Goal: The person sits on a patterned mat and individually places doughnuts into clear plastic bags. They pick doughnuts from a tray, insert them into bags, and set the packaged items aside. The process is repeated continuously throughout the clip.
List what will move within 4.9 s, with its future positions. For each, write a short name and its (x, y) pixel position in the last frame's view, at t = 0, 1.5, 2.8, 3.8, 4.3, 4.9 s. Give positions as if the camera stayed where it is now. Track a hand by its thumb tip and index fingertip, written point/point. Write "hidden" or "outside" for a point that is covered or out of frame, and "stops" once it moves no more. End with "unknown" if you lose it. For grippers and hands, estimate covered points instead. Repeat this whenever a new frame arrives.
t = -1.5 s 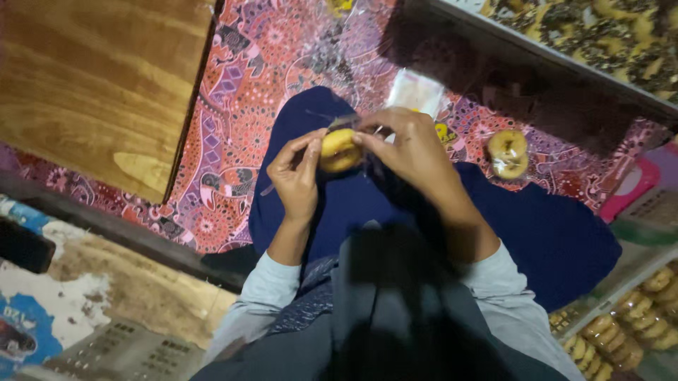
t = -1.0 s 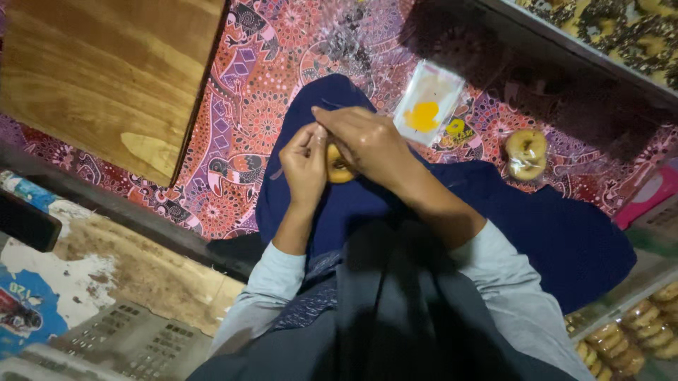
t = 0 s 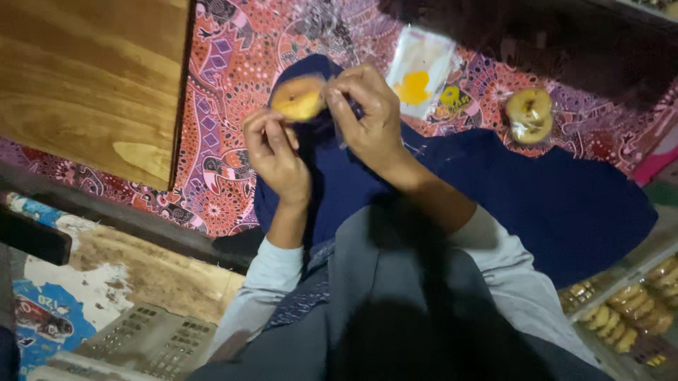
bagged doughnut: (299, 99) (464, 111) stops
chocolate sprinkle doughnut: hidden hidden outside (343, 66) (310, 126) (320, 133)
clear plastic bag with yellow logo: hidden (401, 73) outside (325, 61) (309, 120) (317, 126)
left hand: (277, 125)/(285, 127) (396, 47)/(400, 40) outside (336, 92)/(337, 77) (289, 97)/(293, 86) (279, 112)/(249, 99)
right hand: (333, 98)/(333, 98) (444, 59)/(479, 26) outside (353, 84)/(346, 40) (305, 112)/(293, 93) (332, 123)/(323, 102)

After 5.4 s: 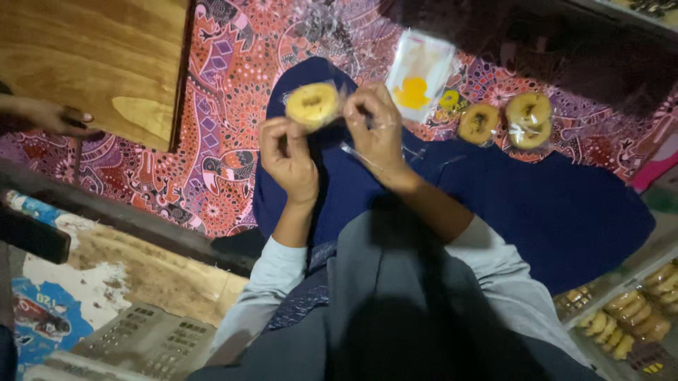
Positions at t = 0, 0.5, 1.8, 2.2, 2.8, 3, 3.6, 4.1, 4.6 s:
chocolate sprinkle doughnut: (312, 105) (464, 98) (480, 137) stops
clear plastic bag with yellow logo: (312, 105) (464, 98) (480, 137) stops
chocolate sprinkle doughnut: outside outside outside outside outside (387, 26) (320, 138) (335, 134) (339, 132)
clear plastic bag with yellow logo: hidden hidden (379, 32) (321, 7) outside (371, 6) (326, 122) (340, 123) (339, 130)
left hand: (294, 126)/(295, 134) (427, 66)/(428, 46) (353, 11)/outside (285, 2)/outside (370, 16)/outside (400, 96)/(369, 37) (304, 111)/(307, 108) (325, 125)/(323, 107) (319, 123)/(320, 111)
right hand: (353, 110)/(356, 113) (480, 83)/(469, 84) (453, 3)/(450, 4) unknown

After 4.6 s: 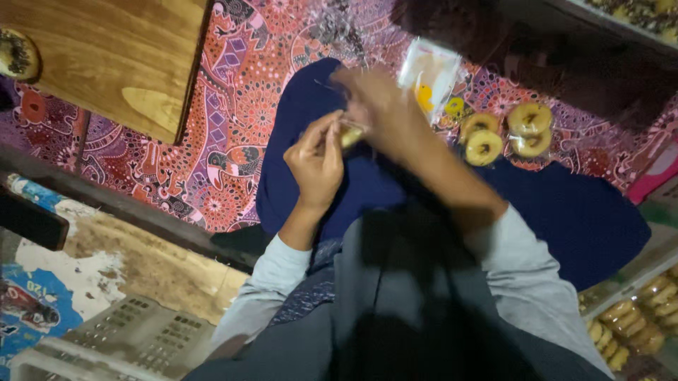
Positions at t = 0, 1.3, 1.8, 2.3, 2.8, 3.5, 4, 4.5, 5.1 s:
chocolate sprinkle doughnut: (351, 133) (363, 120) (480, 167) stops
clear plastic bag with yellow logo: (351, 131) (363, 120) (480, 167) stops
chocolate sprinkle doughnut: hidden hidden outside outside outside (426, 38) (438, 36) (356, 164) (356, 155)
clear plastic bag with yellow logo: hidden hidden (428, 88) (423, 78) (410, 53) (353, 12) (435, 16) (358, 151) (357, 149)
left hand: (330, 124)/(332, 113) (353, 139)/(349, 139) (419, 76)/(428, 64) (404, 54)/(395, 21) (397, 51)/(378, 20) (333, 1)/outside (443, 116)/(398, 54) (337, 130)/(353, 131) (340, 137)/(344, 129)
right hand: (356, 116)/(353, 81) (395, 115)/(412, 92) (522, 116)/(520, 112) (442, 69)/(445, 44) (415, 87)/(418, 56) (419, 64)/(434, 1) (430, 73)/(462, 9) (365, 155)/(368, 141) (365, 114)/(362, 87)

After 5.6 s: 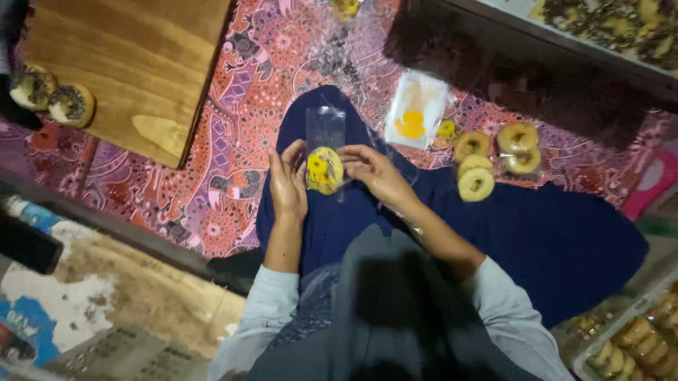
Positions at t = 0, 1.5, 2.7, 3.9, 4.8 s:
bagged doughnut: (518, 139) (518, 139) (518, 139) (518, 139) (531, 153)
chocolate sprinkle doughnut: (476, 184) (476, 184) (420, 171) outside hidden
clear plastic bag with yellow logo: (476, 184) (476, 184) (420, 171) outside hidden
chocolate sprinkle doughnut: (324, 170) (398, 192) (439, 189) outside outside
clear plastic bag with yellow logo: (324, 159) (397, 186) (434, 190) outside outside
left hand: (275, 150)/(294, 137) (389, 171)/(399, 167) (433, 179)/(431, 163) (251, 91)/(216, 64) (459, 143)/(471, 116)
right hand: (349, 168)/(342, 151) (422, 193)/(419, 178) (443, 181)/(444, 162) outside (516, 152)/(530, 130)

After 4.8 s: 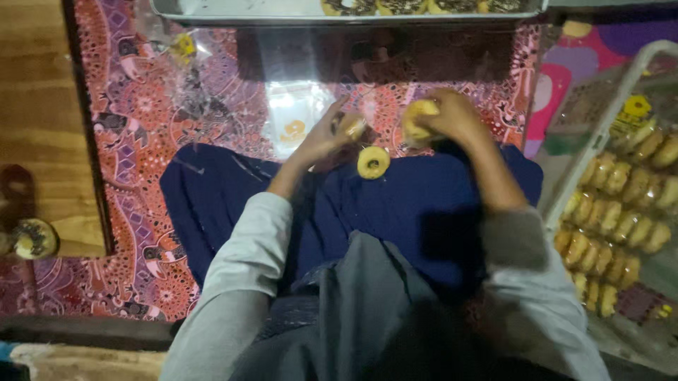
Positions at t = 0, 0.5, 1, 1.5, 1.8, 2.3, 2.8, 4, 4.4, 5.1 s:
bagged doughnut: (355, 128) (379, 151) (432, 176) (484, 172) hidden hidden hidden hidden hidden hidden
bagged doughnut: (421, 119) (393, 162) (452, 182) (503, 180) (602, 157) stops
bagged doughnut: (417, 128) (417, 128) (417, 128) (417, 128) (417, 128) (417, 129) (413, 118) (615, 214) (598, 208) (572, 198)
chocolate sprinkle doughnut: (373, 162) (373, 162) (373, 162) (373, 162) (373, 162) (375, 154) (357, 151) (591, 211) hidden hidden
clear plastic bag with yellow logo: (373, 162) (373, 162) (373, 162) (373, 162) (373, 162) (375, 154) (355, 149) (591, 211) hidden hidden
left hand: (351, 134)/(356, 101) (361, 129)/(402, 136) (419, 145)/(450, 153) (458, 153)/(497, 182) (428, 169)/(434, 172) (371, 163)/(384, 127) (338, 123)/(369, 122) (374, 189)/(364, 177) (309, 121)/(301, 118) (289, 122)/(276, 105)
right hand: (411, 120)/(418, 92) (411, 190)/(412, 152) (444, 221)/(454, 161) (479, 198)/(537, 149) (592, 150)/(646, 131) (417, 128)/(411, 95) (424, 133)/(422, 112) (570, 193)/(647, 180) (595, 155)/(641, 152) (298, 107)/(300, 92)

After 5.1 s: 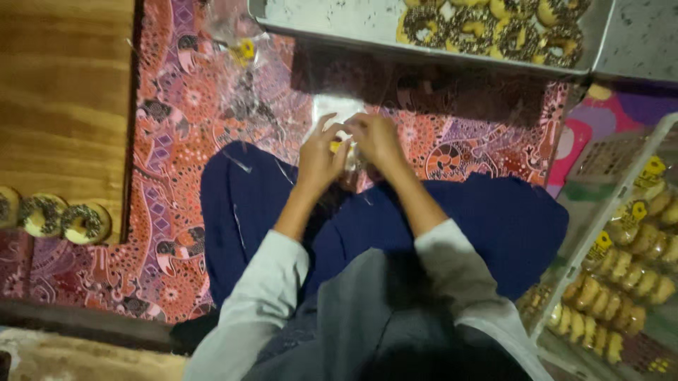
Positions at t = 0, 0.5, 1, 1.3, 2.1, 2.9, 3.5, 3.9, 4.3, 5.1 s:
chocolate sprinkle doughnut: (422, 28) (422, 28) (420, 31) outside (309, 119) (313, 139) (323, 137) (307, 178) (264, 230) (283, 220)
clear plastic bag with yellow logo: (339, 138) (361, 112) (298, 99) (285, 92) (288, 80) (297, 111) (321, 114) (314, 165) (274, 200) (289, 207)
left hand: (343, 138)/(335, 120) (360, 150)/(358, 140) (267, 84)/(273, 84) (239, 89)/(258, 79) (273, 87)/(275, 64) (257, 107)/(260, 103) (328, 154)/(285, 118) (300, 196)/(294, 183) (242, 202)/(248, 196) (222, 209)/(243, 194)
right hand: (349, 125)/(354, 111) (365, 145)/(366, 120) (401, 13)/outside (367, 3)/outside (301, 142)/(309, 101) (311, 161)/(315, 128) (324, 149)/(337, 109) (316, 184)/(309, 165) (261, 220)/(263, 212) (290, 206)/(283, 188)

